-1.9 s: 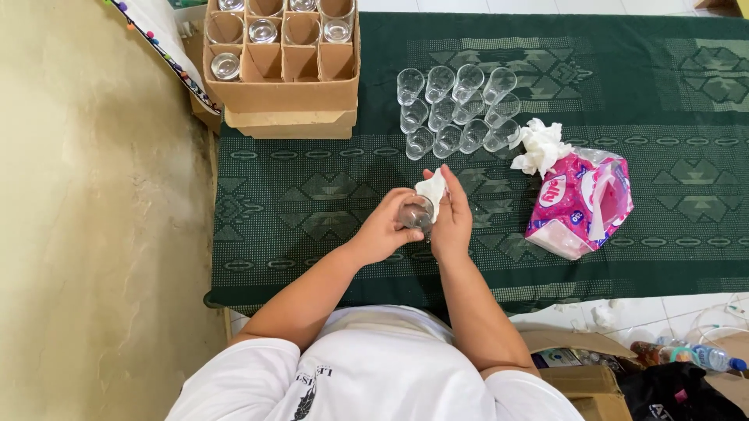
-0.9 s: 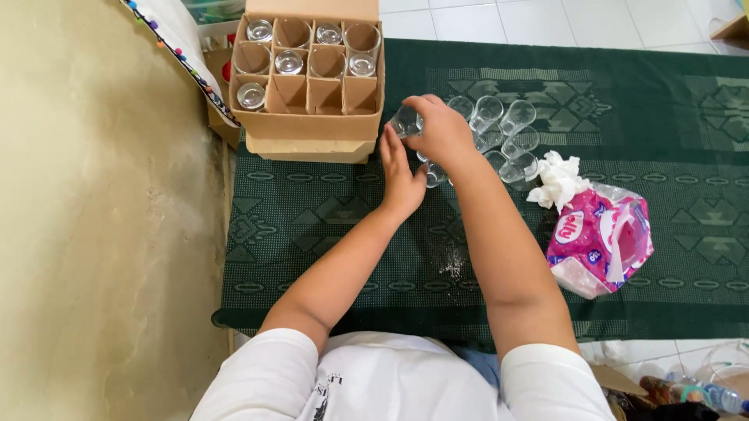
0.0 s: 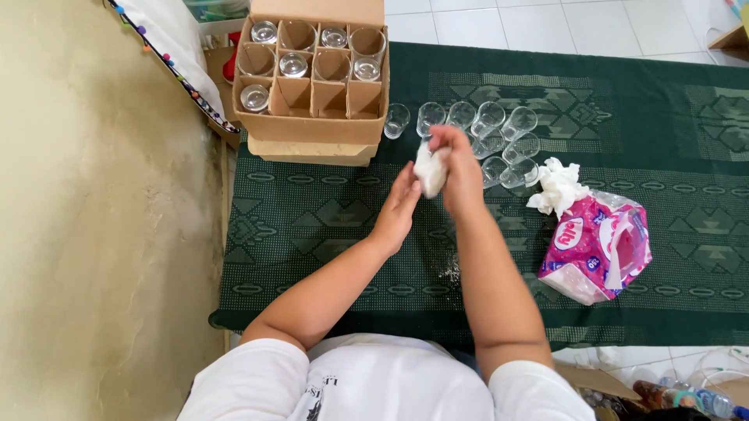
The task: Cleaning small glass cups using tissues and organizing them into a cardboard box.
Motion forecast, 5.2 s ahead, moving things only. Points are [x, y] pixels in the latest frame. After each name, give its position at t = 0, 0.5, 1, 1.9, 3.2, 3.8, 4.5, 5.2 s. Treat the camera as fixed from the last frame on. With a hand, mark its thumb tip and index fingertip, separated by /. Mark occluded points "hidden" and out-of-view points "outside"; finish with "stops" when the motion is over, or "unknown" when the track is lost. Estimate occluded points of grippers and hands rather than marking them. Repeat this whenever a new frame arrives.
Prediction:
white tissue: [429, 170] [422, 221] [423, 211] [413, 247] [278, 79] [281, 76] [309, 71] [435, 240]
small clear glass cup: [254, 98] [254, 98] [254, 98] [254, 98] [276, 99] [277, 95] [296, 93] [420, 251]
left hand: [418, 184]/[410, 164] [412, 209]/[412, 199] [392, 204]/[368, 184] [409, 246]/[409, 242] [278, 108]/[262, 91] [283, 102]/[264, 84] [306, 94]/[280, 74] [436, 265]/[421, 238]
right hand: [441, 158]/[431, 129] [436, 220]/[453, 195] [436, 225]/[442, 209] [467, 238]/[449, 225] [298, 95]/[281, 76] [296, 92]/[282, 78] [321, 90]/[308, 85] [442, 247]/[423, 228]

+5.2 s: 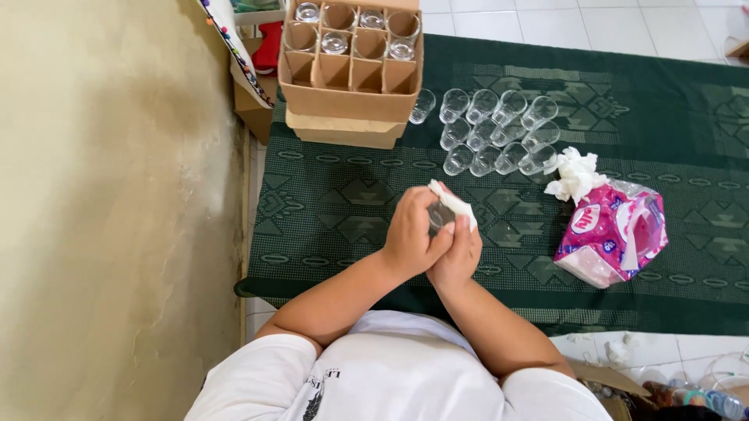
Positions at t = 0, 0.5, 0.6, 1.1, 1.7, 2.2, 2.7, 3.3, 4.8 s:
white tissue: [454, 205] [446, 215] [444, 213] [474, 211] [479, 207] [460, 199] [465, 203] [483, 199] [442, 223]
small clear glass cup: [440, 215] [437, 225] [441, 226] [455, 231] [458, 220] [449, 201] [454, 215] [437, 192] [437, 220]
left hand: [456, 226]/[441, 201] [438, 209]/[448, 209] [428, 200]/[446, 210] [428, 200]/[458, 214] [465, 226]/[452, 212] [440, 213]/[453, 188] [473, 241]/[458, 209] [431, 187]/[430, 172] [445, 201]/[431, 207]
right hand: [461, 211]/[443, 194] [421, 249]/[430, 212] [440, 237]/[435, 208] [482, 224]/[474, 213] [482, 211]/[471, 202] [451, 229]/[469, 194] [485, 212]/[459, 203] [481, 208]/[496, 208] [430, 241]/[435, 227]

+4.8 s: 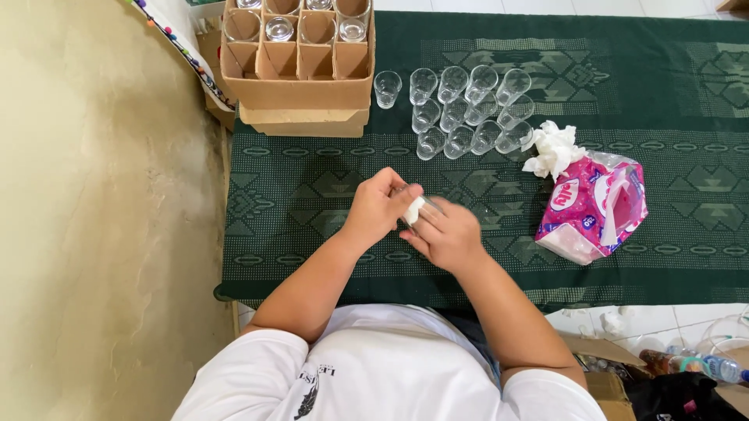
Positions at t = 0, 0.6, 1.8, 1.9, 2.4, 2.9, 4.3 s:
white tissue: [413, 210] [413, 217] [436, 196] [434, 202] [410, 214] [413, 208] [470, 186]
small clear glass cup: [410, 207] [410, 213] [432, 193] [429, 198] [413, 211] [415, 204] [399, 186]
left hand: [417, 187]/[405, 194] [410, 210]/[412, 191] [427, 213]/[421, 173] [417, 207]/[420, 181] [399, 184]/[409, 195] [393, 192]/[412, 182] [383, 164]/[407, 184]
right hand: [401, 230]/[407, 215] [400, 238]/[401, 214] [451, 208]/[435, 200] [445, 213]/[428, 203] [407, 230]/[409, 219] [407, 232]/[411, 216] [463, 182]/[468, 187]

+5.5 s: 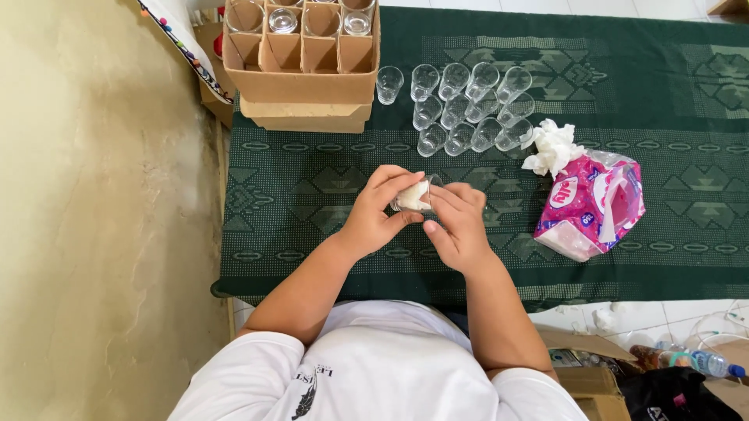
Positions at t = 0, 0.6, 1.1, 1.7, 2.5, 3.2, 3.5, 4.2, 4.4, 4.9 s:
white tissue: [413, 196] [425, 209] [429, 173] [402, 115] [403, 151] [406, 188] [402, 181] [418, 39] [391, 15] [387, 4]
small clear glass cup: [415, 194] [417, 206] [393, 163] [388, 116] [393, 114] stops
left hand: [427, 219]/[422, 172] [423, 220]/[424, 189] [394, 180]/[389, 150] [399, 131]/[374, 110] [398, 161]/[394, 155] [388, 182]/[377, 159] [396, 188]/[395, 168] [359, 56]/[359, 35] [356, 30]/[360, 16] [363, 36]/[356, 27]
right hand: [426, 223]/[412, 196] [398, 221]/[423, 211] [428, 171]/[431, 170] [403, 120]/[397, 103] [402, 156]/[406, 132] [425, 169]/[422, 167] [405, 176]/[410, 160] [430, 44]/outside [401, 28]/[384, 17] [383, 43]/[379, 40]

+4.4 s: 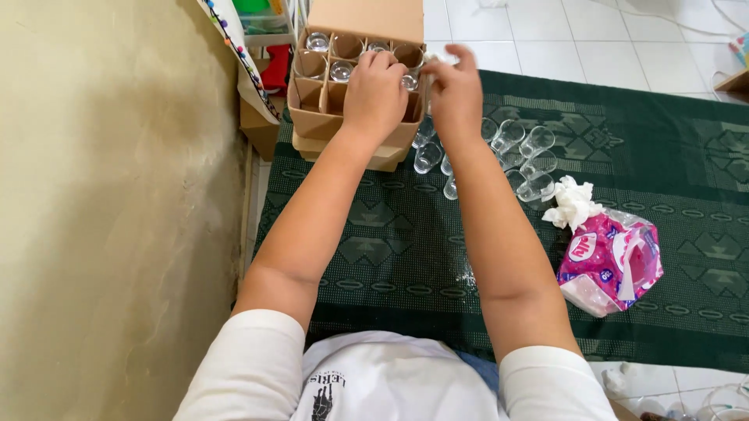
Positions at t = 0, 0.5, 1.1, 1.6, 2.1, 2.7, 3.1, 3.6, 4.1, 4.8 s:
white tissue: [431, 72] [426, 61] [436, 60] [447, 60] [457, 64] [485, 151] [455, 174] [479, 206] [460, 223] [464, 225]
small clear glass cup: [408, 82] [404, 78] [406, 76] [412, 70] [418, 80] [437, 167] [432, 187] [467, 219] [458, 219] [458, 230]
left hand: [398, 82]/[403, 71] [401, 87]/[394, 78] [401, 82]/[399, 73] [407, 75]/[409, 60] [414, 89]/[409, 46] [429, 180]/[409, 164] [430, 195]/[418, 183] [445, 219]/[440, 192] [433, 224]/[431, 198] [472, 263]/[446, 202]
right hand: [439, 84]/[424, 74] [419, 94]/[414, 91] [412, 90]/[416, 81] [418, 81]/[423, 67] [422, 82]/[428, 59] [486, 167]/[505, 143] [432, 222]/[439, 194] [482, 214]/[485, 195] [463, 244]/[483, 217] [456, 254]/[476, 222]

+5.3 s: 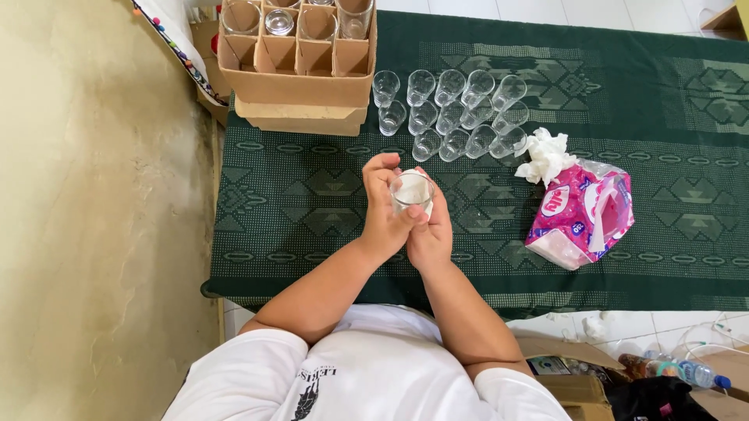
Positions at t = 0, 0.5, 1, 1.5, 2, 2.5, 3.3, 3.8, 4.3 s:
white tissue: [415, 192] [434, 193] [440, 199] [425, 185] [437, 161] [457, 132] [419, 142] [420, 151] [411, 149]
small clear glass cup: [411, 193] [415, 199] [421, 199] [413, 156] [422, 164] [435, 145] [411, 148] [411, 147] [409, 161]
left hand: [424, 214]/[396, 187] [415, 234]/[414, 178] [428, 225]/[415, 174] [420, 172]/[398, 141] [427, 178]/[420, 147] [440, 157]/[442, 119] [403, 142]/[417, 136] [417, 157]/[419, 132] [404, 140]/[411, 146]
right hand: [420, 219]/[418, 171] [415, 221]/[436, 171] [422, 207]/[437, 190] [413, 215]/[427, 173] [442, 181]/[442, 152] [477, 127]/[477, 108] [400, 174]/[410, 151] [412, 169]/[417, 142] [401, 172]/[399, 152]

